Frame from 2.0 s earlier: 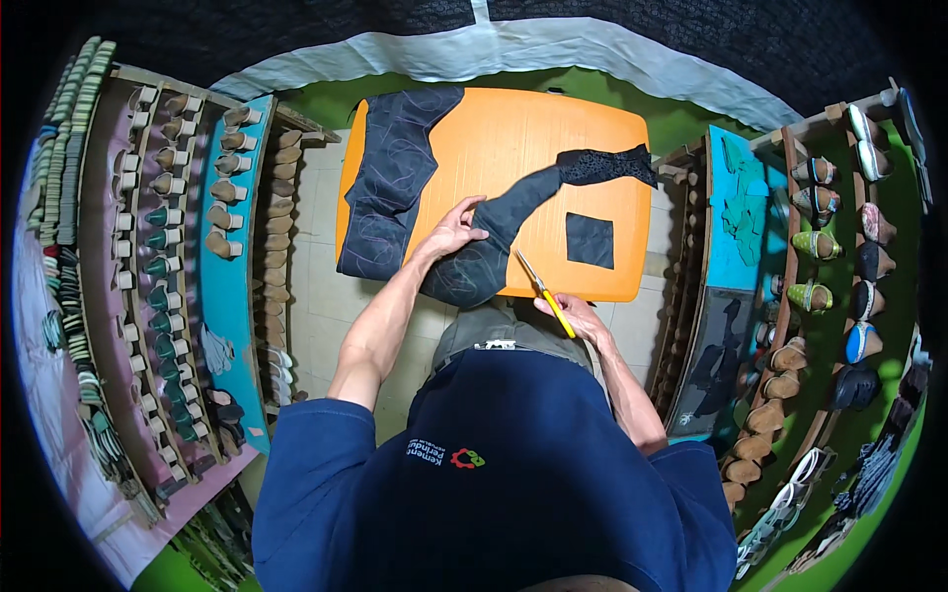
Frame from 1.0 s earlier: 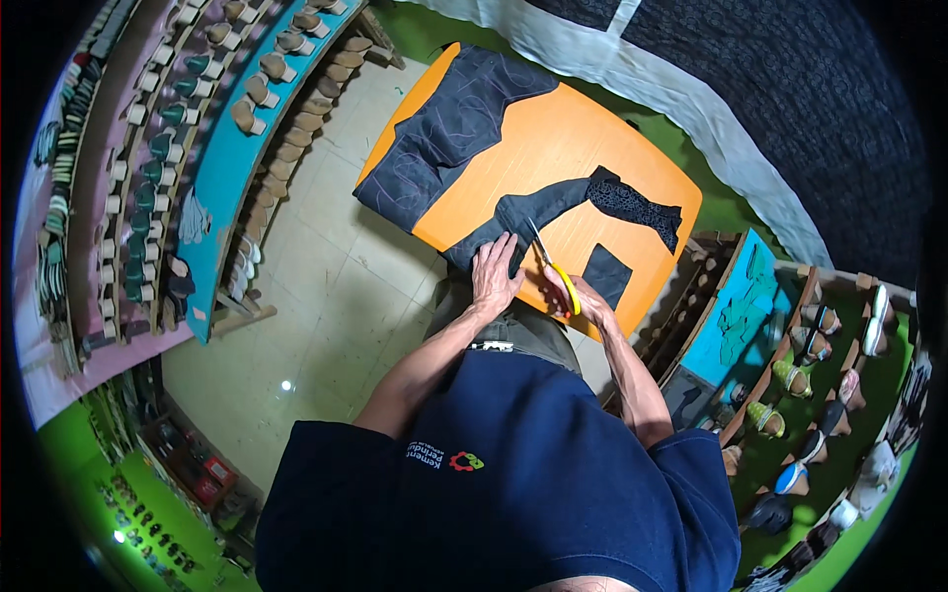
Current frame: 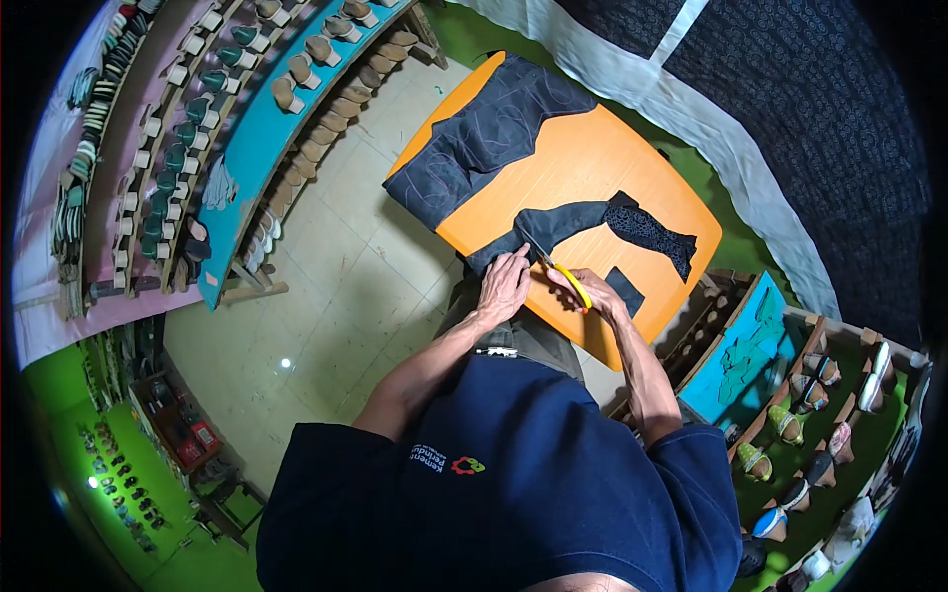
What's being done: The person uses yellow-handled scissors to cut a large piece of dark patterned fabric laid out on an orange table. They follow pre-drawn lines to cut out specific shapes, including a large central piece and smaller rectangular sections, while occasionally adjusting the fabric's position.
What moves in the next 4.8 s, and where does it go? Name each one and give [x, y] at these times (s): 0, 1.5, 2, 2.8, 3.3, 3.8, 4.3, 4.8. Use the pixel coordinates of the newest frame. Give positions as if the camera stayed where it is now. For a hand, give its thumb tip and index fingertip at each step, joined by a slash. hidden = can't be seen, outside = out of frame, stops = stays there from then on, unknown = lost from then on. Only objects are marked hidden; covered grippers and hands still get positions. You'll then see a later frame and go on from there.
yellow and orange handled scissors: [554, 266] [582, 280] [593, 283] [593, 300] stops
long black patterned fabric cutout: [606, 215] [622, 210] [630, 216] [572, 254] [591, 266] [584, 264] [685, 220] [667, 228]
dark green-black fabric strip: [487, 258] [533, 133] [553, 156] stops
left hand: [527, 273]/[528, 247] [533, 83]/[529, 81] [613, 208]/[611, 193] [588, 229]/[586, 226] [604, 247]/[606, 251] [608, 222]/[608, 220] [730, 192]/[737, 188] [607, 186]/[637, 189]
right hand: [550, 272]/[559, 294] [552, 283]/[567, 272] [586, 279]/[594, 282] [561, 262]/[559, 260] [614, 261]/[605, 260] [603, 263]/[593, 272] [768, 239]/[765, 234] [597, 252]/[607, 232]

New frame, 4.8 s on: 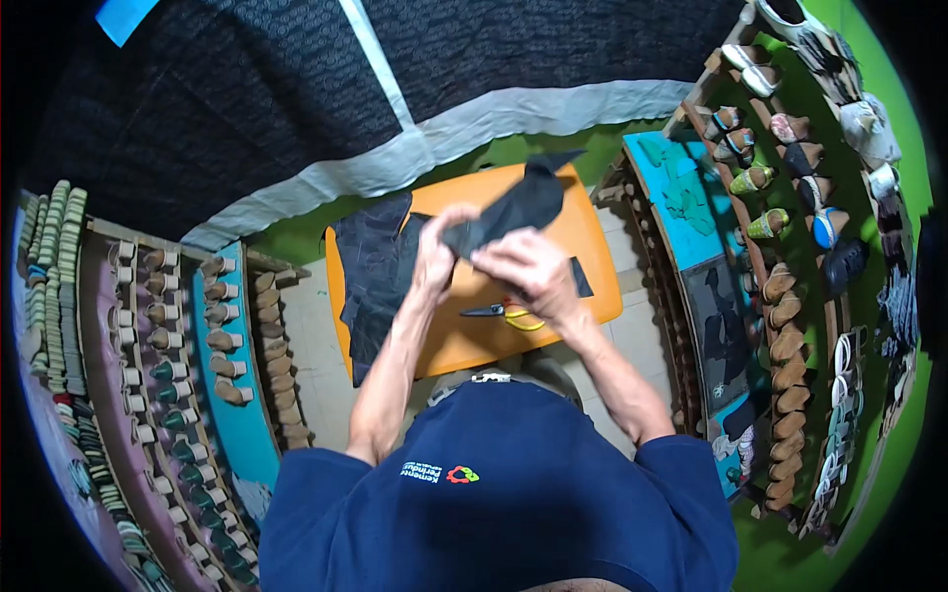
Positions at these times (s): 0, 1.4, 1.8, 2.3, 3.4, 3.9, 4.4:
long black patterned fabric cutout: [511, 212] [502, 293] [512, 304] [512, 312] [515, 296] [519, 291] [511, 296]
left hand: [459, 236]/[474, 216] [491, 309]/[487, 292] [490, 309]/[498, 294] [501, 327]/[492, 303] [494, 307]/[482, 298] [488, 295]/[473, 293] [493, 312]/[482, 289]
right hand: [492, 275]/[480, 259] [500, 329]/[499, 334] [530, 268]/[531, 265] [524, 284]/[530, 283] [554, 268]/[548, 265] [545, 276]/[550, 264] [542, 280]/[534, 272]

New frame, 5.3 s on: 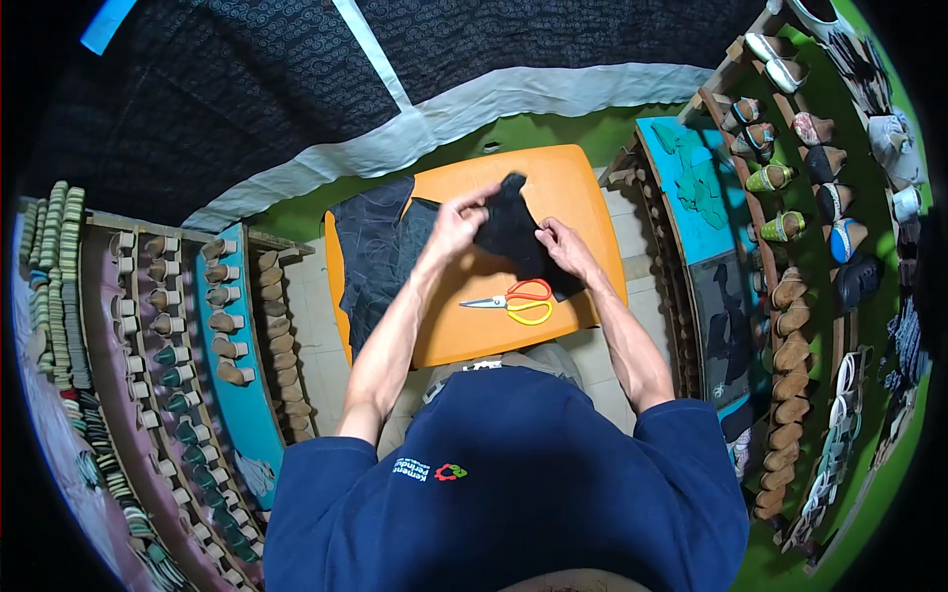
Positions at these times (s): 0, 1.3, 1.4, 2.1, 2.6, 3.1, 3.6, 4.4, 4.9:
long black patterned fabric cutout: [512, 231] [487, 315] [492, 315] [493, 302] [522, 309] [566, 356] [576, 362] [643, 338] [573, 352]
small black fabric square: [566, 281] [566, 281] [566, 281] [569, 253] [549, 333] [608, 371] hidden hidden hidden
rounded black fabric piece: [730, 354] [730, 354] [730, 354] [730, 354] [730, 354] [730, 354] [727, 357] [682, 367] [596, 350]
left hand: [483, 213]/[491, 186] [469, 288]/[490, 296] [466, 278]/[497, 297] [489, 307]/[493, 289] [525, 305]/[527, 299] [571, 341]/[572, 340] [575, 355]/[571, 334] [653, 357]/[639, 350] [582, 318]/[581, 320]
right hand: [536, 235]/[540, 230] [518, 303]/[509, 307] [521, 304]/[514, 307] [578, 270]/[581, 258] [554, 329]/[569, 314] [584, 361]/[609, 348] [705, 363]/[715, 362] [656, 386]/[658, 369] [594, 345]/[627, 304]

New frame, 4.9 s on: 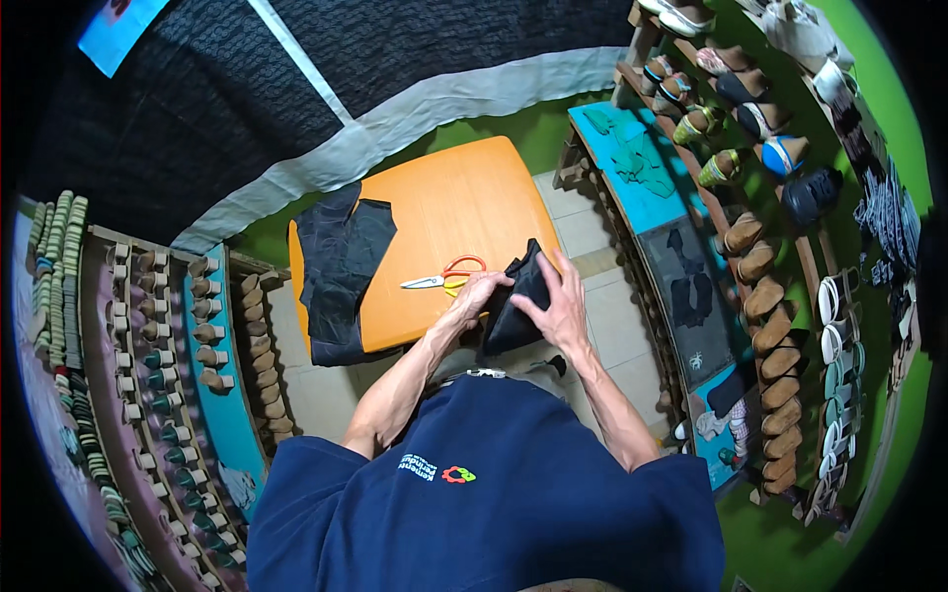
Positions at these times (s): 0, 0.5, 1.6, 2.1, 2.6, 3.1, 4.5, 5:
long black patterned fabric cutout: [504, 314] [469, 298] [444, 284] hidden hidden hidden hidden hidden
rounded black fabric piece: [520, 303] [484, 287] [486, 263] [457, 278] [474, 295] [511, 324] [711, 346] [709, 361]
left hand: [511, 281]/[514, 286] [477, 268]/[482, 272] [449, 255]/[462, 253] [440, 267]/[453, 260] [457, 273]/[462, 250] [496, 304]/[495, 296] [524, 350]/[514, 339] [498, 358]/[484, 348]
right hand: [518, 299]/[547, 256] [487, 252]/[490, 246] [506, 188]/[528, 180] [459, 256]/[465, 241] [474, 281]/[475, 269] [514, 307]/[521, 301] [707, 347]/[721, 345] [637, 288]/[637, 281]

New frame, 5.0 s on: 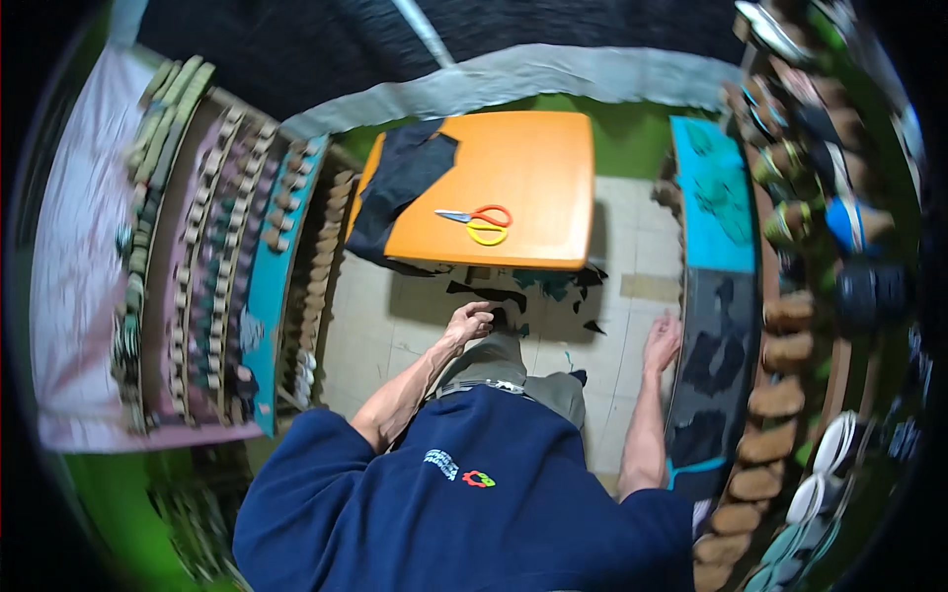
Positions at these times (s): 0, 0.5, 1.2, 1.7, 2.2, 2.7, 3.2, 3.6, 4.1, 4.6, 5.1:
yellow and orange handled scissors: [478, 222] [486, 227] [495, 225] [470, 162] [565, 168] [518, 272] [501, 244] [496, 244] [499, 244] [495, 239] [496, 234]
dark green-black fabric strip: [409, 178] [409, 178] [412, 183] [400, 186] [461, 178] [470, 181] stops
left hand: [490, 316]/[486, 304] [396, 274]/[394, 268] [383, 244]/[370, 253] [394, 249]/[361, 248] [422, 218]/[411, 209] [454, 228]/[449, 212] [488, 225]/[491, 213] stops
right hand: [659, 318]/[664, 311] [498, 242]/[496, 233] [497, 231]/[507, 218] [465, 171]/[477, 159] [557, 180]/[567, 169] [506, 270]/[531, 288] [490, 230]/[498, 264] [483, 233]/[492, 266] [486, 230]/[494, 264] [480, 232]/[494, 258] [482, 226]/[496, 251]

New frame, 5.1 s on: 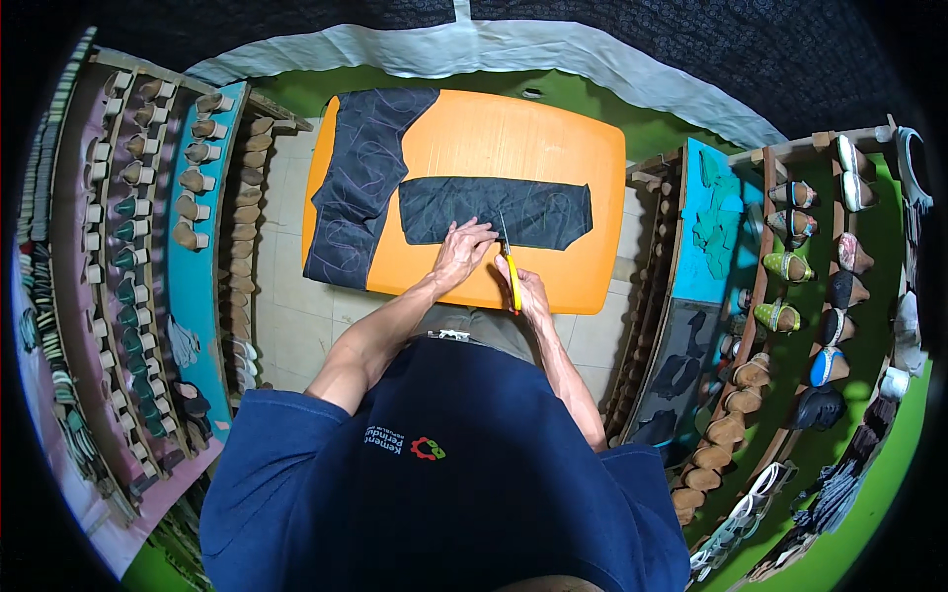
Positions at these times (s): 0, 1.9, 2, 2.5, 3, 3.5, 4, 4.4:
yellow and orange handled scissors: [508, 263] [506, 227] [506, 219] [585, 200] [537, 206] [477, 123] [431, 116] [424, 113]
dark green-black fabric strip: [495, 212] [495, 212] [495, 212] [522, 211] [530, 162] stops
left hand: [491, 243]/[495, 235] [489, 248]/[493, 240] [489, 252]/[492, 243] [430, 246]/[428, 232] [371, 249]/[341, 237] [344, 292]/[371, 292] [365, 301]/[377, 309] [348, 303]/[360, 307]
right hand: [499, 261]/[509, 287] [494, 221]/[502, 250] [486, 225]/[500, 238] [573, 216]/[590, 210] [540, 218]/[552, 197] [461, 138]/[472, 134] [408, 136]/[422, 128] [379, 139]/[406, 129]

